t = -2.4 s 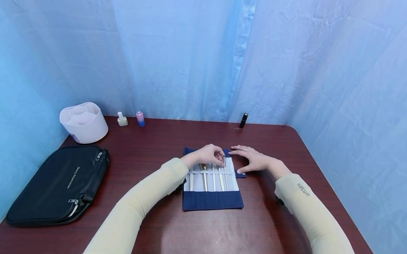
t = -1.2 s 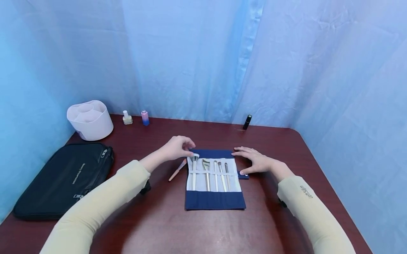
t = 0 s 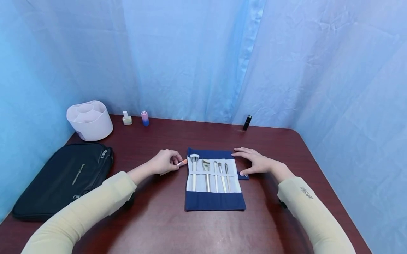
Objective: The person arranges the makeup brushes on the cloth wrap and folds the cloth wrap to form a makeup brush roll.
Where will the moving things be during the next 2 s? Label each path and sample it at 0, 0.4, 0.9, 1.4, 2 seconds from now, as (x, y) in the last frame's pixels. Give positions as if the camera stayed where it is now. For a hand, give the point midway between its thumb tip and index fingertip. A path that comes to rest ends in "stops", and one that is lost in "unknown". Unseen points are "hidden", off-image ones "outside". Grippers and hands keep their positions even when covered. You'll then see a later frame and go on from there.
pink makeup brush with orange bristles: (177, 167) (176, 157) (189, 148) (210, 146) (227, 151)
left hand: (184, 164) (185, 155) (198, 144) (217, 139) (228, 142)

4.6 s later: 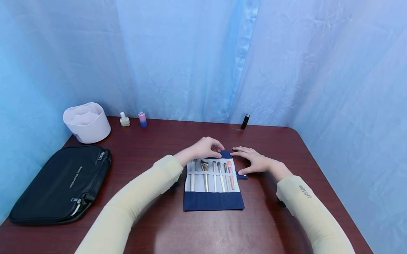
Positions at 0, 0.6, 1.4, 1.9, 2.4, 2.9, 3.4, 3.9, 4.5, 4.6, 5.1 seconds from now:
navy cloth brush wrap: (213, 179) (213, 179) (213, 179) (210, 179) (207, 181) (205, 178) (203, 176) (201, 172) stops
left hand: (225, 152) (194, 151) (190, 155) (184, 158) (176, 163) (179, 159) (177, 165) unknown
right hand: (237, 162) (238, 162) (237, 161) (234, 171) (231, 178) (230, 172) (229, 166) (229, 158) (228, 163) (227, 166) (224, 171)

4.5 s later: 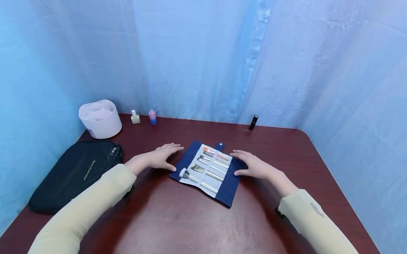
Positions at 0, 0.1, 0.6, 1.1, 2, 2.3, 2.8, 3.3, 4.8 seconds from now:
navy cloth brush wrap: (207, 171) (208, 171) (207, 170) (207, 169) (205, 170) (205, 169) (205, 169) (205, 167) (204, 163)
left hand: (184, 158) (186, 158) (188, 163) (187, 166) (184, 172) (183, 170) (185, 178) (179, 182) (181, 168)
right hand: (235, 163) (234, 166) (232, 171) (230, 167) (227, 163) (227, 163) (230, 179) (231, 186) (229, 173)

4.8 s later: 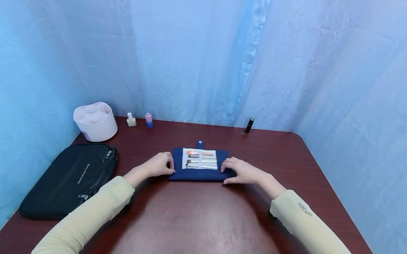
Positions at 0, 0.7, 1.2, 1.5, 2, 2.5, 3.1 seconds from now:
navy cloth brush wrap: (200, 166) (201, 165) (201, 163) (200, 159) (201, 155) (201, 155) (202, 158)
left hand: (177, 171) (183, 175) (181, 170) (181, 159) (181, 150) (182, 148) (186, 150)
right hand: (226, 176) (226, 177) (227, 171) (226, 159) (225, 150) (223, 150) (223, 153)

